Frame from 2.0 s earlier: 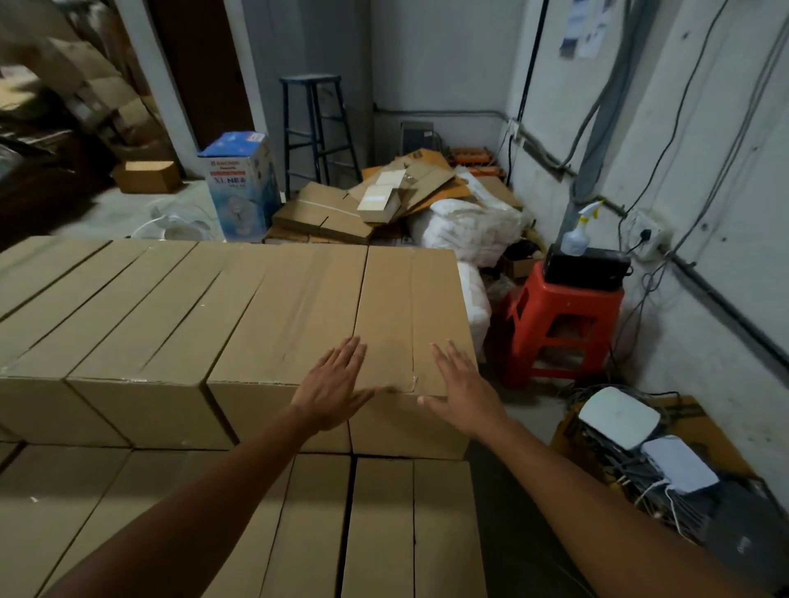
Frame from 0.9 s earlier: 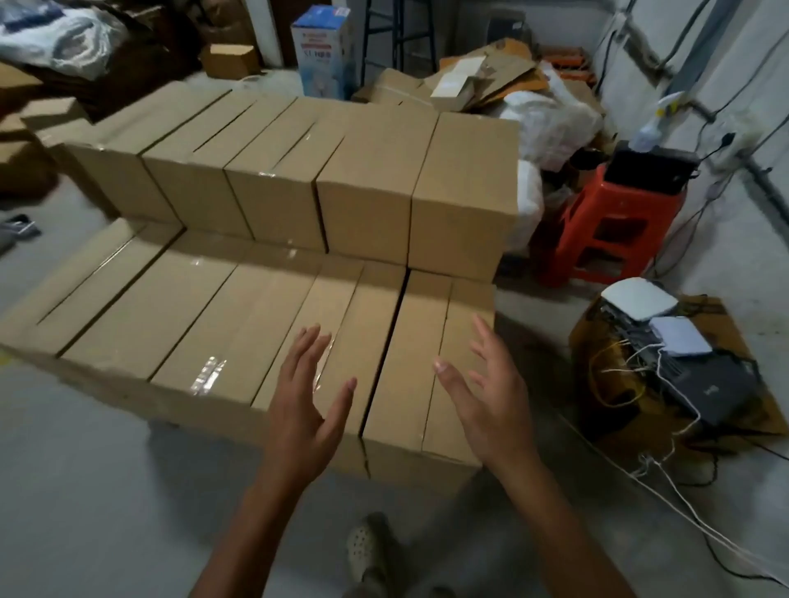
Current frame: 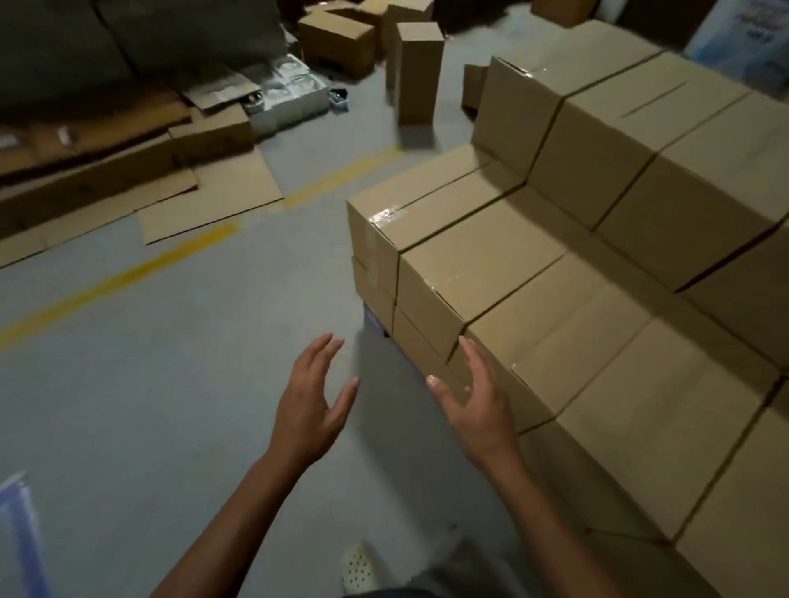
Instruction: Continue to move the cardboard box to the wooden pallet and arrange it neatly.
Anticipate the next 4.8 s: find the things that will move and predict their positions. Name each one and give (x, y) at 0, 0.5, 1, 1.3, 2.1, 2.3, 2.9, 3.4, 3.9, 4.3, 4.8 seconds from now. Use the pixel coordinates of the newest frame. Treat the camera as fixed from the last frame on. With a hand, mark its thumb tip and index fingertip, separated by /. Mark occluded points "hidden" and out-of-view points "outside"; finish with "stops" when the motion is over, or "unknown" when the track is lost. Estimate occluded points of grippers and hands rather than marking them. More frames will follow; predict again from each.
plain brown taped cardboard box: (419, 72) (419, 72) (419, 72) (419, 72) (419, 72) (419, 72) (419, 72) (419, 72) (419, 72) (411, 69) (426, 26)
left hand: (355, 379)/(341, 340) (281, 201)/(264, 183) (227, 97)/(217, 86) (205, 34)/(201, 29) outside outside outside outside outside/(412, 4) (420, 12)/(414, 25) outside
right hand: (429, 375)/(463, 331) (328, 197)/(346, 177) (266, 84)/(283, 79) (246, 28)/(264, 31) outside outside outside outside (422, 10)/(429, 21) (421, 31)/(419, 42) outside

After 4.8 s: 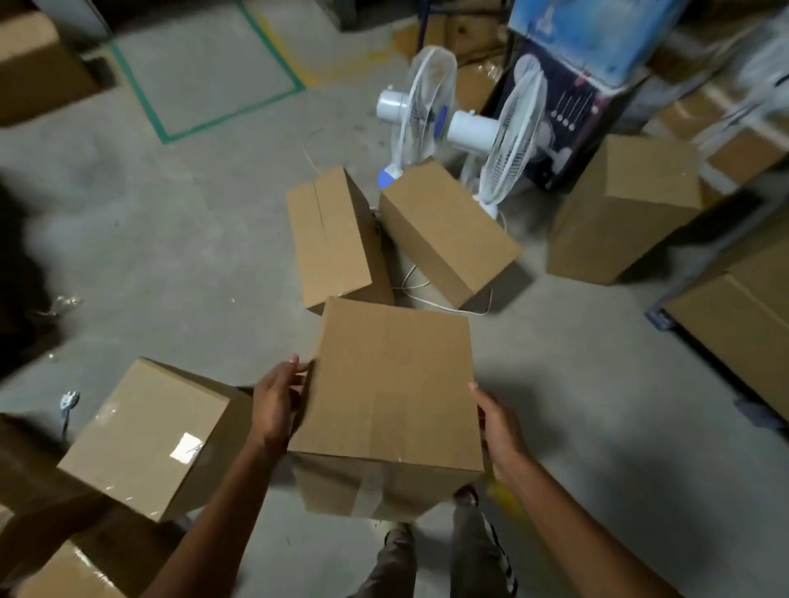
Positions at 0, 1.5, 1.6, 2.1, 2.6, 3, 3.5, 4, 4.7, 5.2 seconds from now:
plain brown taped cardboard box: (387, 404) outside outside outside outside outside outside outside outside outside
left hand: (295, 357)/(318, 369) outside outside outside unknown

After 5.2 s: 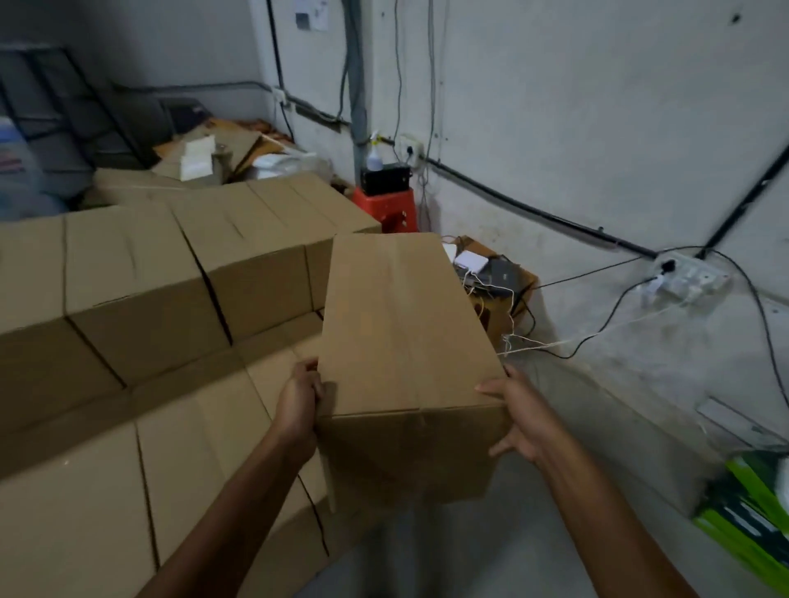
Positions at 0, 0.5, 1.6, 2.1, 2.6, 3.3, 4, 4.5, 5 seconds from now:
plain brown taped cardboard box: (407, 367) (277, 426) outside outside outside outside outside outside outside
left hand: (316, 386)/(333, 371) outside/(153, 526) unknown
right hand: (476, 386)/(484, 364) (356, 486)/(374, 441) outside outside outside outside outside outside unknown

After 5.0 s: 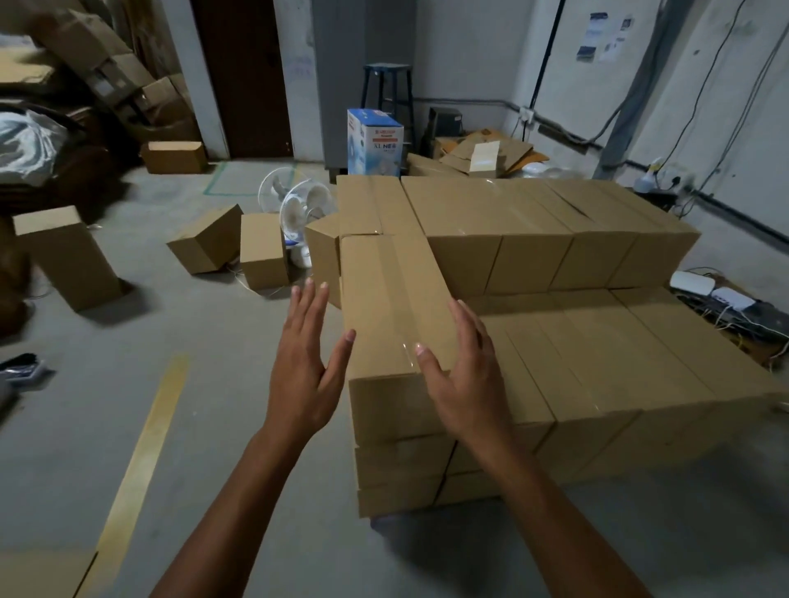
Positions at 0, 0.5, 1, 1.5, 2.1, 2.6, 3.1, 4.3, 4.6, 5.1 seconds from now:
plain brown taped cardboard box: (68, 258) (68, 258) (68, 258) (68, 258) (68, 258) (68, 258) (68, 258) (70, 246) (70, 229) (114, 188)
left hand: (352, 328)/(324, 281) (136, 520)/(109, 471) outside outside outside outside outside (8, 210)/(18, 211) (8, 180)/(15, 185) (61, 142)/(69, 150)
right hand: (419, 341)/(451, 293) (235, 486)/(261, 437) (45, 434)/(75, 393) (69, 313)/(87, 292) (56, 228)/(64, 216) (21, 175)/(32, 166) (38, 162)/(49, 157) (57, 200)/(68, 214) (61, 181)/(72, 195) (84, 138)/(104, 150)

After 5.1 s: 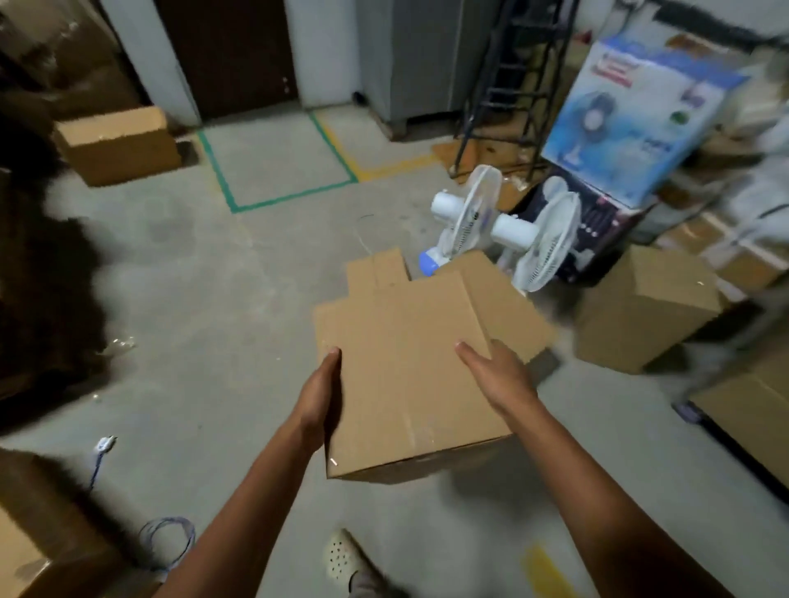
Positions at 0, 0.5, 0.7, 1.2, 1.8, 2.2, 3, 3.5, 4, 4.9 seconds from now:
plain brown taped cardboard box: (407, 376) (771, 469) outside outside outside hidden outside hidden outside outside
left hand: (337, 353)/(365, 365) outside outside outside unknown
right hand: (459, 338)/(486, 342) outside outside unknown

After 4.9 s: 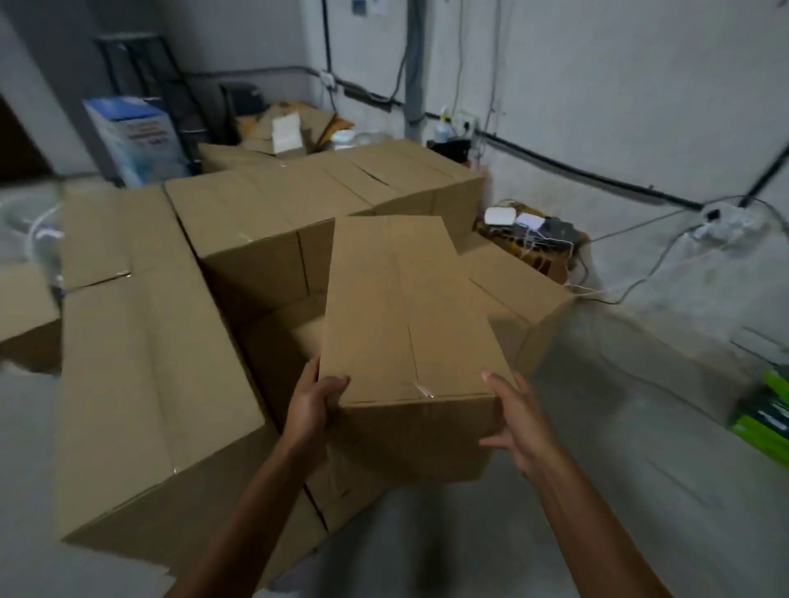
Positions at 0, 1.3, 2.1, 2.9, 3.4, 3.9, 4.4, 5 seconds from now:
plain brown taped cardboard box: (409, 345) (314, 325) (303, 321) (304, 323) (305, 324) (303, 320) (301, 321) (317, 340)
left hand: (343, 377)/(338, 348) (259, 406)/(236, 397) (296, 435)/(252, 388) (303, 355)/(269, 340) (308, 349)/(272, 334) (273, 416)/(235, 379) (277, 436)/(241, 388) (250, 427)/(198, 387)
right hand: (482, 373)/(490, 361) (345, 416)/(332, 354) (328, 409)/(305, 351) (353, 335)/(365, 309) (353, 335)/(355, 320) (290, 396)/(290, 385) (287, 392)/(286, 381) (288, 406)/(290, 352)

